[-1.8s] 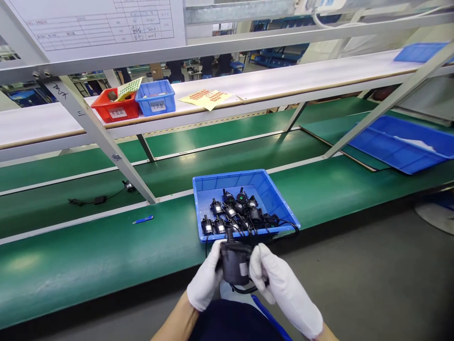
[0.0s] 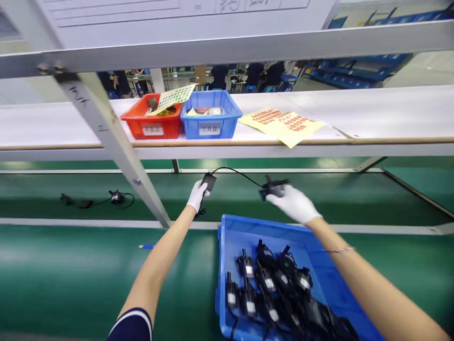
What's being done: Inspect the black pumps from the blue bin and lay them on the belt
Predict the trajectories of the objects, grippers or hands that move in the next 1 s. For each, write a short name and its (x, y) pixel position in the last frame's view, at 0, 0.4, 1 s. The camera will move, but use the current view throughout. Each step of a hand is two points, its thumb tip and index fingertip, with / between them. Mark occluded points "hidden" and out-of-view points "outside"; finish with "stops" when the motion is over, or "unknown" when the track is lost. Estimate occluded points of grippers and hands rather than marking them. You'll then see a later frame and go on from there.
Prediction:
black pump with power cord: (273, 189) (232, 195) (226, 205)
black pump with power cord: (245, 266) (245, 266) (248, 254)
left hand: (206, 181)/(206, 180) (206, 193)/(201, 192) (247, 238)/(241, 231)
right hand: (268, 195)/(276, 194) (231, 199)/(234, 198) (250, 249)/(252, 249)

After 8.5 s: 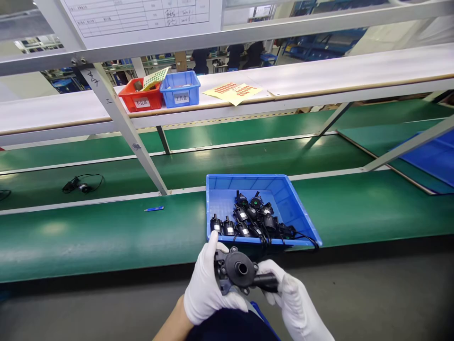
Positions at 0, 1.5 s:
black pump with power cord: (240, 270) (224, 273)
left hand: (242, 319)/(210, 230) (205, 267)/(215, 249)
right hand: (284, 277)/(252, 285) (225, 277)/(220, 269)

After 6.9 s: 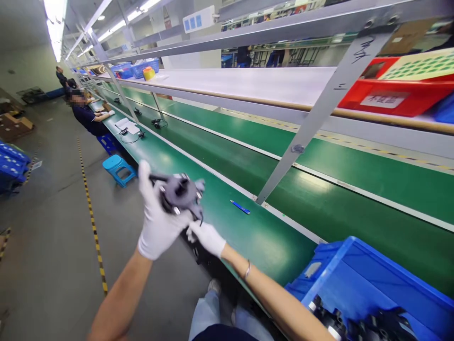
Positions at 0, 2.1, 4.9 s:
black pump with power cord: (180, 196) (217, 181) (219, 182)
left hand: (202, 210)/(148, 165) (217, 179)/(213, 182) outside
right hand: (188, 217)/(190, 230) (282, 294)/(273, 292) unknown

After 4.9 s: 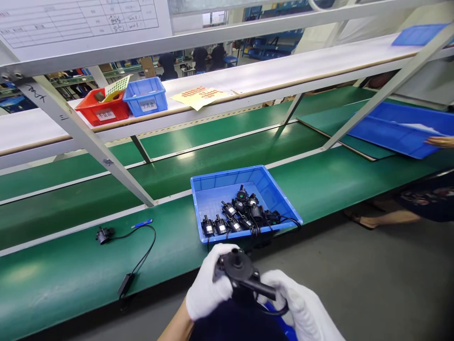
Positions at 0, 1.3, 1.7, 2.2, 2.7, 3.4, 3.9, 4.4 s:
black pump with power cord: (240, 275) (232, 252) (225, 255) (221, 257) (217, 261) (225, 264) (271, 157) (213, 143)
left hand: (235, 276)/(236, 253) (241, 287)/(207, 222) (241, 288)/(201, 224) (232, 307)/(197, 227) (205, 256)/(213, 242) (205, 255)/(221, 271) (184, 273)/(192, 295) (175, 160)/(175, 157)

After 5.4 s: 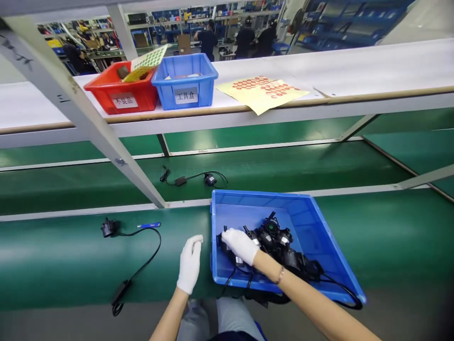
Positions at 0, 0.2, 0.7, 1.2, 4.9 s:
black pump with power cord: (225, 242) (227, 265) (195, 319) outside (236, 167)
left hand: (202, 240)/(203, 238) (212, 254)/(222, 248) (179, 324)/(193, 339) outside (215, 166)/(211, 166)
right hand: (223, 240)/(225, 241) (225, 262)/(224, 261) outside outside (235, 169)/(240, 167)

